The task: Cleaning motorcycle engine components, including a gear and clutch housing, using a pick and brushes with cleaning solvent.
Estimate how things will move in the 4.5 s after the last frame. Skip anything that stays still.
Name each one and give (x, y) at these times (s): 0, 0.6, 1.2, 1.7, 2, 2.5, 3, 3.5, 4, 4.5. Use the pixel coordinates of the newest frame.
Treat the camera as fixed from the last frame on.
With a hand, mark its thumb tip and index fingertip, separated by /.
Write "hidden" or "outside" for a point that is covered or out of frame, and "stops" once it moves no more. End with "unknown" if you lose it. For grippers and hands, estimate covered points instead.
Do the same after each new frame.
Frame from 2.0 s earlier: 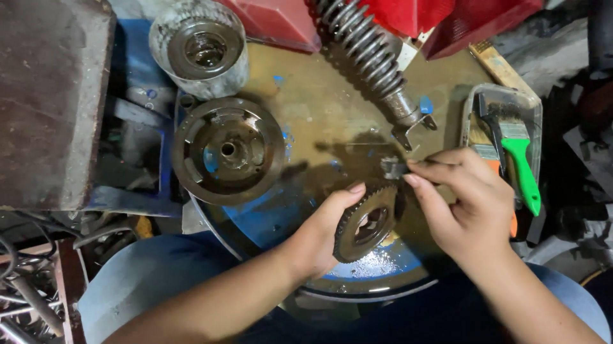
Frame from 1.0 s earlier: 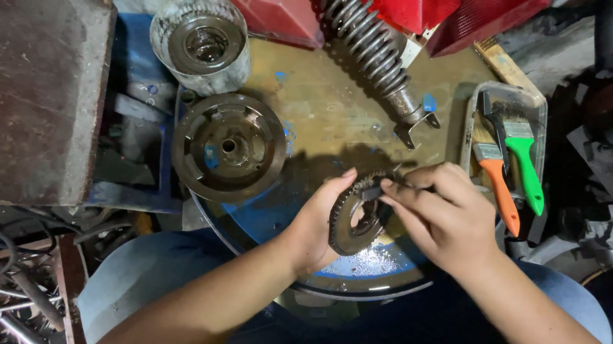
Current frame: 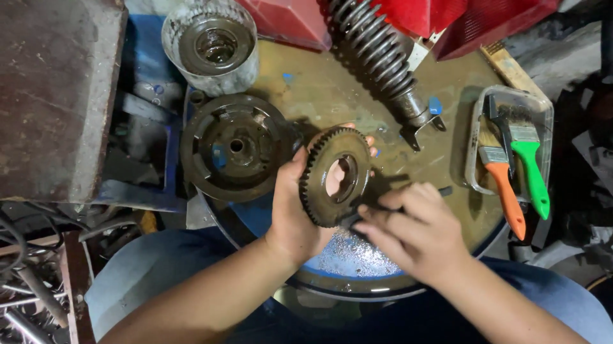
toothed metal ring gear: (335, 178) (328, 171) (332, 173) (340, 179) (339, 181) (346, 187) (357, 202) (359, 203) (360, 198) (368, 194)
small black wire brush: (395, 205) (396, 187) (393, 209) (406, 188) (401, 205) (418, 177) (414, 175) (407, 186) (403, 185) (403, 194)
left hand: (305, 147)/(355, 132) (290, 142)/(343, 123) (293, 138)/(353, 131) (302, 140)/(368, 141) (303, 139)/(370, 141) (318, 147)/(380, 148) (345, 168)/(389, 160) (355, 176)/(384, 166) (353, 169)/(380, 160) (362, 165)/(392, 156)
right hand: (358, 232)/(367, 218) (371, 202)/(380, 191) (355, 235)/(364, 219) (376, 210)/(399, 203) (362, 231)/(374, 217) (387, 195)/(406, 188) (390, 187)/(406, 183) (382, 201)/(398, 196) (377, 199)/(390, 191) (375, 208)/(390, 203)

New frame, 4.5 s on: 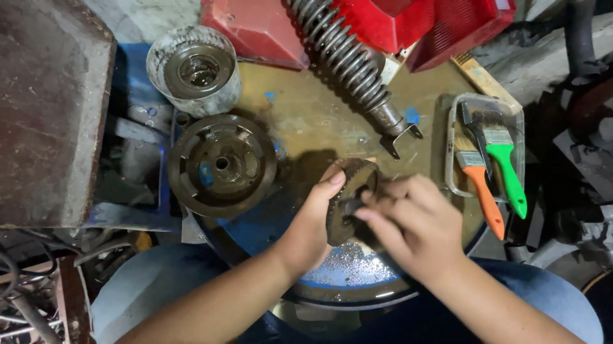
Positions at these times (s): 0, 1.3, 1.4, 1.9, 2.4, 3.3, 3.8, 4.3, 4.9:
toothed metal ring gear: (351, 203) (364, 194) (364, 196) (359, 195) (360, 193) (333, 171) (335, 174) (355, 191) (331, 171)
small black wire brush: (383, 201) (399, 181) (396, 186) (393, 185) (389, 195) (380, 205) (386, 210) (419, 163) (385, 211)
left hand: (343, 175)/(372, 164) (352, 159)/(390, 163) (352, 161)/(395, 164) (348, 162)/(378, 164) (349, 160)/(383, 166) (302, 140)/(351, 122) (301, 144)/(355, 126) (338, 153)/(385, 145) (304, 140)/(355, 124)
right hand: (357, 216)/(372, 210) (375, 193)/(389, 187) (373, 201)/(382, 190) (366, 199)/(379, 191) (362, 209)/(371, 199) (344, 227)/(353, 213) (347, 233)/(357, 218) (399, 169)/(412, 164) (346, 226)/(351, 213)

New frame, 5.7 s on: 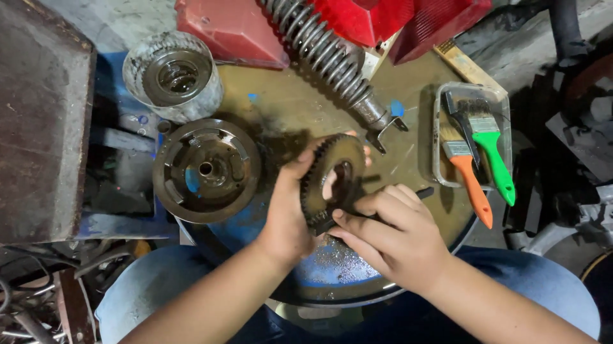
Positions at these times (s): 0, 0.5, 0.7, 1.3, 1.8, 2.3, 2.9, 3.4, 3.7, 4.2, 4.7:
toothed metal ring gear: (332, 182) (332, 183) (352, 201) (346, 209) (304, 173) (320, 182) (320, 180) (304, 208) (317, 223) (303, 227) (307, 227)
small black wire brush: (373, 210) (353, 207) (366, 179) (382, 195) (372, 194) (370, 199) (368, 200) (513, 144) (522, 146) (514, 143) (495, 147)
orange-handled paintbrush: (465, 168) (465, 168) (465, 168) (465, 168) (465, 168) (465, 168) (465, 168) (465, 168) (465, 168) (465, 168) (482, 157)
left hand: (312, 151)/(354, 137) (310, 151)/(361, 146) (334, 172)/(366, 164) (328, 179)/(368, 180) (268, 146)/(322, 129) (294, 161)/(335, 136) (292, 146)/(346, 147) (272, 174)/(327, 166) (280, 187)/(343, 185) (266, 191)/(324, 188) (270, 196)/(325, 189)
right hand: (335, 233)/(337, 216) (334, 233)/(340, 215) (362, 191)/(371, 180) (353, 208)/(370, 200) (343, 210)/(356, 209) (342, 224)/(353, 210) (347, 228)/(350, 209) (502, 151)/(501, 132) (504, 150)/(510, 141) (483, 157)/(505, 146) (500, 206)/(496, 177)

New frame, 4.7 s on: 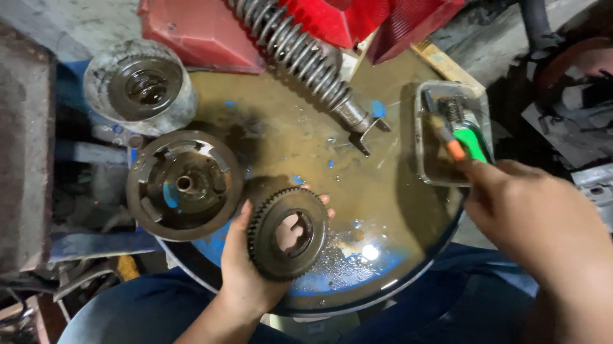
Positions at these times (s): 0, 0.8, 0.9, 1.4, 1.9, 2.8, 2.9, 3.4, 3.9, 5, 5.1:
toothed metal ring gear: (288, 233) (288, 229) (290, 231) (286, 227) (286, 230) (286, 225) (286, 225) (288, 209) (284, 208) (311, 216) (310, 215)
orange-handled paintbrush: (457, 151) (499, 127) (492, 141) (491, 142) (488, 153) (476, 170) (446, 193) (392, 209) (363, 239) (391, 257) (384, 274)
left hand: (248, 204)/(304, 193) (268, 225)/(299, 181) (271, 232)/(300, 182) (266, 218)/(298, 182) (265, 217)/(300, 184) (262, 213)/(295, 179) (261, 212)/(295, 180) (277, 210)/(297, 173) (273, 210)/(291, 170) (302, 224)/(319, 184) (299, 222)/(314, 184)
right hand: (477, 198)/(473, 169) (514, 113)/(498, 116) (493, 121)/(486, 148) (502, 114)/(490, 143) (499, 117)/(491, 150) (511, 133)/(470, 155) (483, 160)/(446, 176) (440, 180)/(398, 196) (381, 204)/(357, 232) (425, 250)/(406, 263) (412, 280)/(384, 265)

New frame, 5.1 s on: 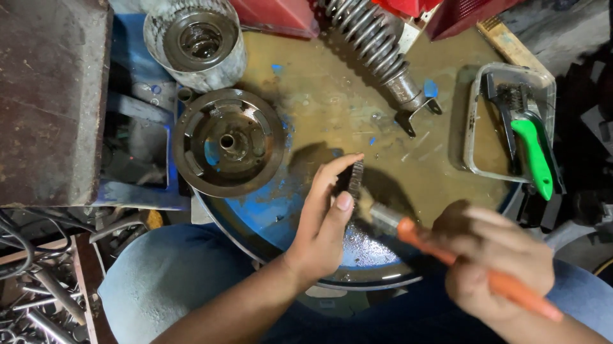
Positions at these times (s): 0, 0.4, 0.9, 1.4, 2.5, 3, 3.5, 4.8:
toothed metal ring gear: (353, 188) (329, 189) (346, 203) (345, 194) (336, 188) (331, 182) (336, 161) (361, 150)
orange-handled paintbrush: (443, 251) (404, 253) (447, 199) (419, 250) (446, 212) (541, 151) (551, 136) (560, 149)
left hand: (345, 192)/(360, 158) (309, 179)/(331, 146) (329, 186)/(357, 158) (330, 183)/(355, 153) (317, 171)/(345, 144) (319, 172)/(342, 137) (341, 169)/(343, 132) (362, 153)/(373, 127)
right hand: (465, 264)/(427, 248) (409, 261)/(382, 246) (464, 177)/(436, 188) (438, 285)/(405, 250) (473, 216)/(447, 214) (593, 142)/(556, 144) (564, 97)/(557, 142) (572, 121)/(552, 143)

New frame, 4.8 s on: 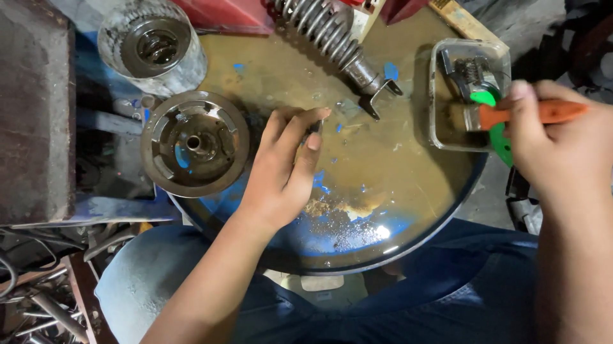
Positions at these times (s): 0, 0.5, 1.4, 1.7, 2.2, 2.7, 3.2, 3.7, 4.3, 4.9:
toothed metal ring gear: (315, 136) (315, 142) (303, 141) (302, 143) (302, 146) (303, 144) stops
orange-handled paintbrush: (512, 116) (441, 139) (372, 188) (365, 201) (387, 150) (377, 154) (378, 157) (373, 162) (360, 202) (377, 164)
left hand: (313, 138)/(327, 113) (299, 133)/(312, 102) (281, 130)/(297, 123) (272, 125)/(293, 124) (280, 125)/(294, 123) (284, 127)/(297, 122) (281, 123)/(297, 131) (279, 122)/(299, 121) (274, 119)/(298, 115) (278, 118)/(303, 114)
right hand: (519, 87)/(505, 111) (460, 118)/(429, 132) (389, 187)/(367, 183) (375, 187)/(355, 200) (399, 158)/(386, 145) (379, 159)/(368, 146) (388, 151)/(369, 150) (391, 158)/(370, 155) (370, 199)/(348, 194) (384, 163)/(372, 161)

